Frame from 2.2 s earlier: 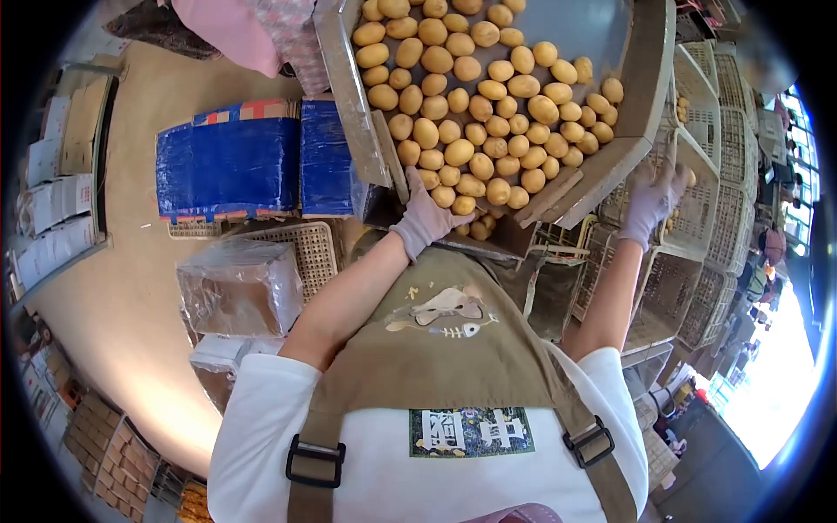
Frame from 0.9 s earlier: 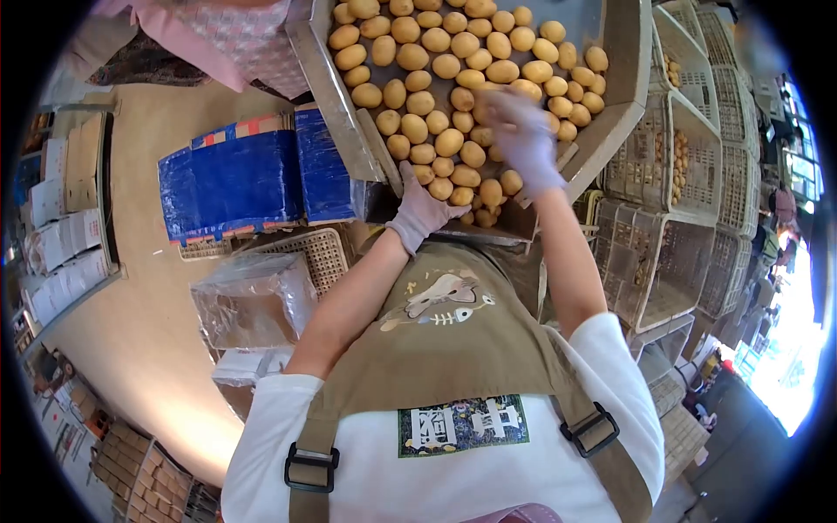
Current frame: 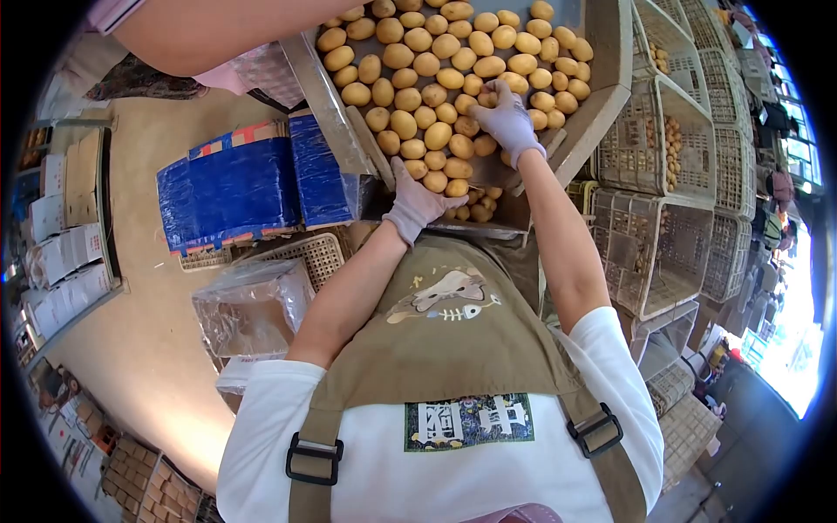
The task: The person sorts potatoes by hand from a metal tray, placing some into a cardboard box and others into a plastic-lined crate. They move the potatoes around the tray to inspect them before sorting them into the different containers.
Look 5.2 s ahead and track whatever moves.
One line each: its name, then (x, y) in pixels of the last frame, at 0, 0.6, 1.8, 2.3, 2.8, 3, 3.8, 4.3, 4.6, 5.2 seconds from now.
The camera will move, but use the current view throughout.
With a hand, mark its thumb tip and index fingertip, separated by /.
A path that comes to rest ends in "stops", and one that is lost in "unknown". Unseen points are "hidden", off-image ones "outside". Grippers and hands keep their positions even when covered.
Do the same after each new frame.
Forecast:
large yellow potato: hidden hidden (418, 168) (526, 172) (619, 184) (693, 323) hidden hidden hidden hidden
left hand: (392, 151)/(442, 148) (399, 153)/(441, 146) (388, 154)/(440, 154) (403, 151)/(449, 144) (409, 149)/(447, 141) (424, 144)/(456, 143) (410, 157)/(443, 153) (410, 154)/(444, 147) (428, 166)/(446, 162) (414, 155)/(443, 151)
right hand: (479, 106)/(491, 92) (433, 111)/(431, 95) (437, 184)/(425, 166) (554, 161)/(568, 139) (634, 198)/(631, 181) (688, 317)/(685, 302) (486, 163)/(489, 136) (479, 195)/(471, 160) (484, 156)/(489, 124) (483, 158)/(484, 135)

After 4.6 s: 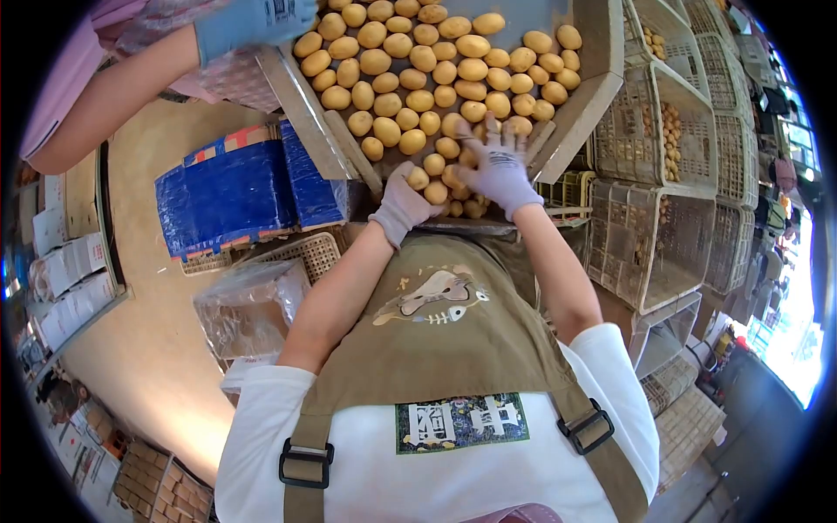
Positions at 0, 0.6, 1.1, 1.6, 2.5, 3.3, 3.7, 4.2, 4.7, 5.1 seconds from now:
yellow potato: hidden hidden hidden hidden hidden hidden hidden (520, 78) (693, 238) hidden
left hand: (413, 165)/(432, 160) (397, 156)/(427, 150) (383, 152)/(421, 150) (386, 150)/(426, 145) (384, 150)/(427, 147) (387, 149)/(427, 141) stops
right hand: (468, 154)/(472, 120) (467, 156)/(468, 132) (507, 79)/(510, 56) (553, 197)/(556, 174) (410, 124)/(403, 102) (475, 98)/(489, 92) (480, 100)/(497, 86) (527, 86)/(532, 67) (637, 142)/(655, 137) (544, 90)/(564, 86)

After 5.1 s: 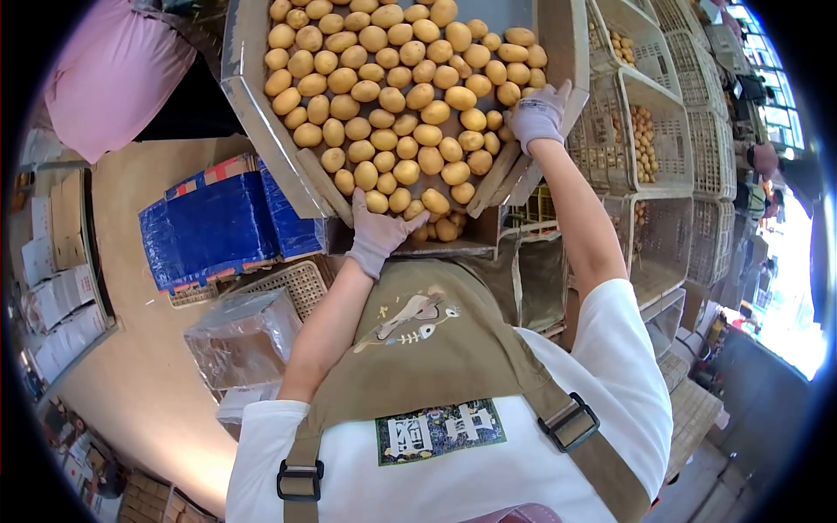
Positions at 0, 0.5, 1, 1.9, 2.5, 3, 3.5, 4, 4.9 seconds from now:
yellow potato: hidden (502, 112) (358, 187) hidden hidden hidden hidden hidden hidden
large yellow potato: hidden hidden hidden (425, 174) (503, 132) hidden hidden hidden hidden
left hand: (361, 184)/(398, 171) (360, 181)/(398, 169) (359, 187)/(393, 170) (362, 176)/(403, 177) (362, 183)/(397, 168) (372, 185)/(400, 171) (392, 199)/(400, 173) (361, 180)/(397, 168) (378, 186)/(402, 168)
right hand: (510, 112)/(531, 105) (513, 124)/(517, 104) (380, 213)/(384, 167) (444, 156)/(414, 175) (512, 142)/(521, 118) (469, 197)/(470, 174) (420, 70)/(424, 66) (427, 73)/(432, 53) (539, 144)/(548, 119)

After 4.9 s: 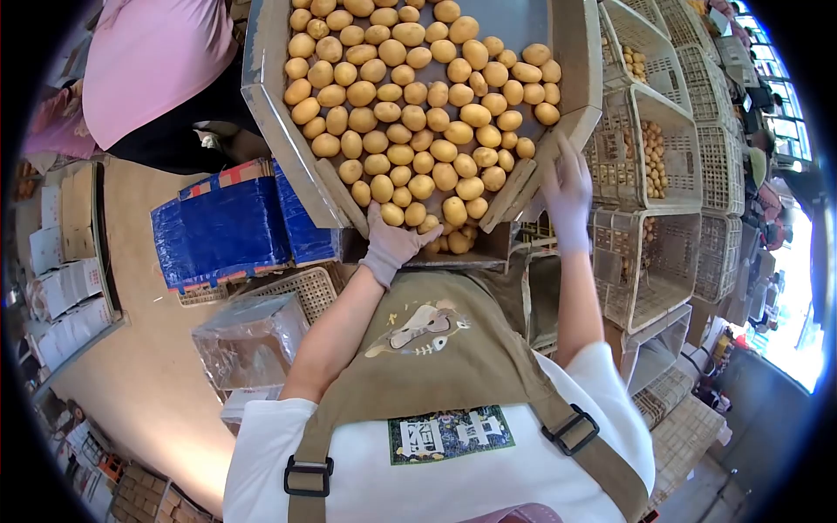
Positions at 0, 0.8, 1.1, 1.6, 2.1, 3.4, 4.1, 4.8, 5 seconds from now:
yellow potato: hidden hidden hidden (508, 127) (504, 154) hidden hidden hidden hidden
left hand: (395, 199)/(418, 182) (390, 196)/(415, 180) (382, 193)/(415, 180) (375, 196)/(410, 185) (392, 201)/(413, 182) (388, 208)/(408, 205) (371, 199)/(407, 197) (374, 199)/(410, 189) (375, 197)/(413, 189)
right hand: (552, 162)/(561, 138) (566, 256)/(581, 236) (501, 142)/(495, 116) (492, 148)/(496, 134) (505, 158)/(499, 143) (447, 200)/(449, 177) (473, 185)/(471, 162) (519, 172)/(514, 157) (573, 124)/(573, 104)

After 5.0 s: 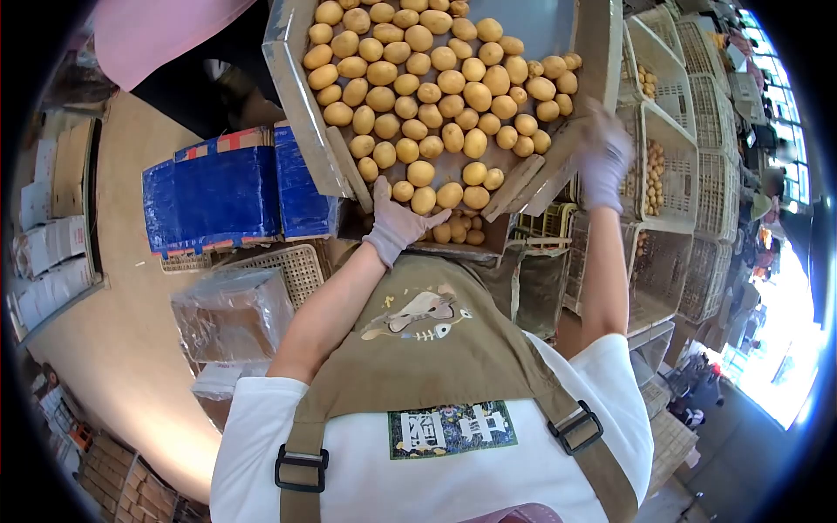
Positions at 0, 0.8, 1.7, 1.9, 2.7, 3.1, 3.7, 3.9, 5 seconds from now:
small brownish potato: (572, 61) (572, 61) (553, 68) (570, 223) hidden hidden hidden hidden hidden
left hand: (381, 173)/(420, 170) (388, 166)/(425, 164) (383, 166)/(419, 162) (386, 166)/(421, 162) (387, 179)/(403, 179) (390, 183)/(406, 183) (387, 179)/(409, 181) (381, 175)/(409, 177) (365, 172)/(411, 172)
right hand: (587, 127)/(589, 108) (617, 135)/(627, 115) (547, 75)/(552, 55) (560, 217)/(574, 201) (432, 190)/(430, 157) (448, 197)/(439, 175) (453, 191)/(452, 156) (460, 173)/(464, 145) (472, 135)/(485, 117)

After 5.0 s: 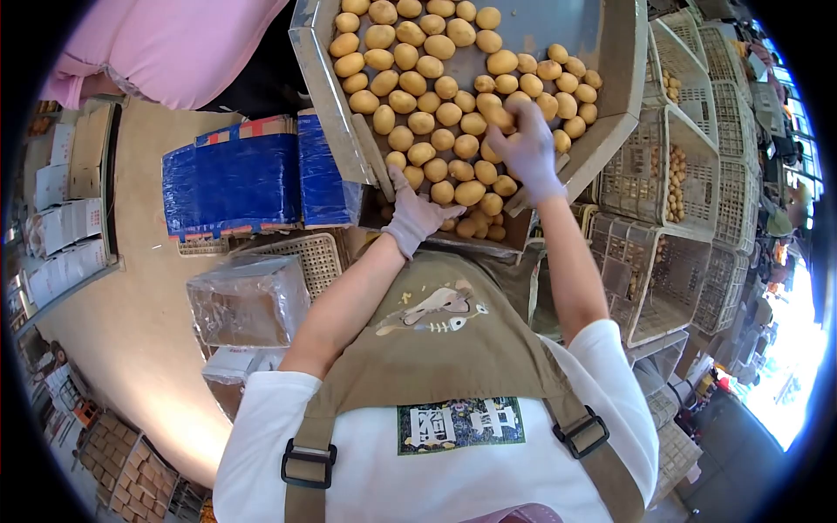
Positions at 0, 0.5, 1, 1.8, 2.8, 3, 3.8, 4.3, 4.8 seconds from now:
right hand: (498, 129)/(512, 111) (522, 160)/(521, 130) (625, 146)/(636, 129) (521, 74)/(526, 63) (603, 235)/(618, 228) (603, 93)/(610, 76) (596, 78)/(586, 66) (605, 193)/(620, 172) (531, 212)/(535, 191)

